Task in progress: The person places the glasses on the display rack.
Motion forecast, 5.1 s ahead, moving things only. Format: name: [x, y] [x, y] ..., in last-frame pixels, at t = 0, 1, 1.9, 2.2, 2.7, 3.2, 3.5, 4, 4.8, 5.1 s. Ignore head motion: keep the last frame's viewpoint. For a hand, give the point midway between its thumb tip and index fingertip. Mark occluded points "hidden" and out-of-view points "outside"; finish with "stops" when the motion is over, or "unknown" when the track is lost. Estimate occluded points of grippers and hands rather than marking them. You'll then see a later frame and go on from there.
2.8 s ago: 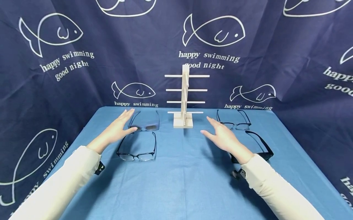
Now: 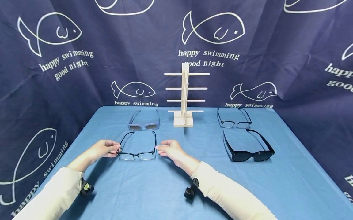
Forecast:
black half-rim eyeglasses with clear lenses: [136, 155] [136, 155] [136, 155] [133, 155] [134, 153] [138, 149] [140, 147] [145, 143] [151, 143] [154, 143]
left hand: [122, 147] [124, 148] [124, 150] [122, 150] [122, 148] [124, 144] [126, 142] [130, 139] [135, 139] [138, 138]
right hand: [161, 146] [155, 152] [154, 151] [153, 152] [155, 149] [158, 144] [161, 142] [167, 137] [173, 136] [176, 136]

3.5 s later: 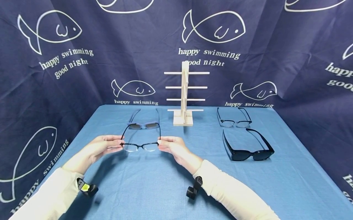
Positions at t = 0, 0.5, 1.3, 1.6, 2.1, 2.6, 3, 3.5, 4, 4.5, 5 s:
black half-rim eyeglasses with clear lenses: [140, 145] [145, 142] [151, 142] [154, 141] [158, 140] [162, 141] [164, 141] [167, 140] [170, 140] [173, 138] [177, 136]
left hand: [126, 141] [129, 137] [135, 138] [138, 137] [142, 136] [146, 136] [148, 135] [152, 135] [155, 134] [157, 132] [161, 130]
right hand: [161, 141] [166, 136] [173, 135] [176, 135] [180, 133] [184, 135] [186, 134] [190, 134] [193, 134] [196, 132] [199, 130]

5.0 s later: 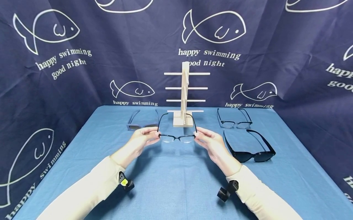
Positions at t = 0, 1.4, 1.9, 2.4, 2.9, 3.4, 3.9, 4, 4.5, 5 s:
black half-rim eyeglasses with clear lenses: [177, 137] [182, 134] [182, 132] [183, 130] [183, 127] [184, 124] [184, 122] stops
left hand: [161, 132] [166, 129] [166, 126] [168, 124] [169, 122] [170, 120] [171, 119] stops
right hand: [200, 131] [205, 128] [205, 127] [205, 124] [204, 122] [205, 119] [204, 117] stops

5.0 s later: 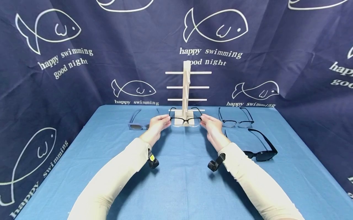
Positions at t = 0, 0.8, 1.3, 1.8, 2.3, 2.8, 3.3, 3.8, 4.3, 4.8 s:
left hand: [173, 117] [172, 118] [170, 118] [170, 120] [171, 122] [171, 123] [170, 124] [169, 127] [163, 124] [158, 124]
right hand: [206, 115] [208, 117] [208, 118] [208, 119] [208, 121] [206, 125] [203, 127] [199, 130] [196, 131] [190, 132]

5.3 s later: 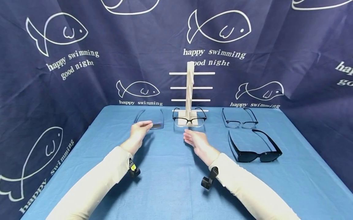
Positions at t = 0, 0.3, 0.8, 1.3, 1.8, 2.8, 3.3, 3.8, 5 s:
left hand: [155, 123] [153, 123] [148, 123] [143, 124] [137, 122] [135, 124] stops
right hand: [189, 131] [187, 130] [181, 130] [177, 130] [174, 129] [168, 126] stops

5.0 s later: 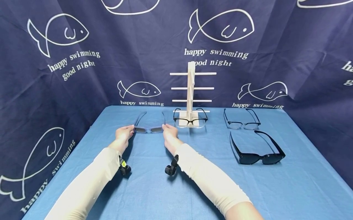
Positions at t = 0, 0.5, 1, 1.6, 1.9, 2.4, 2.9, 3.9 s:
blue-framed sunglasses: [149, 130] [149, 130] [149, 131] [148, 133] [147, 133] [145, 130] [143, 129] [142, 128]

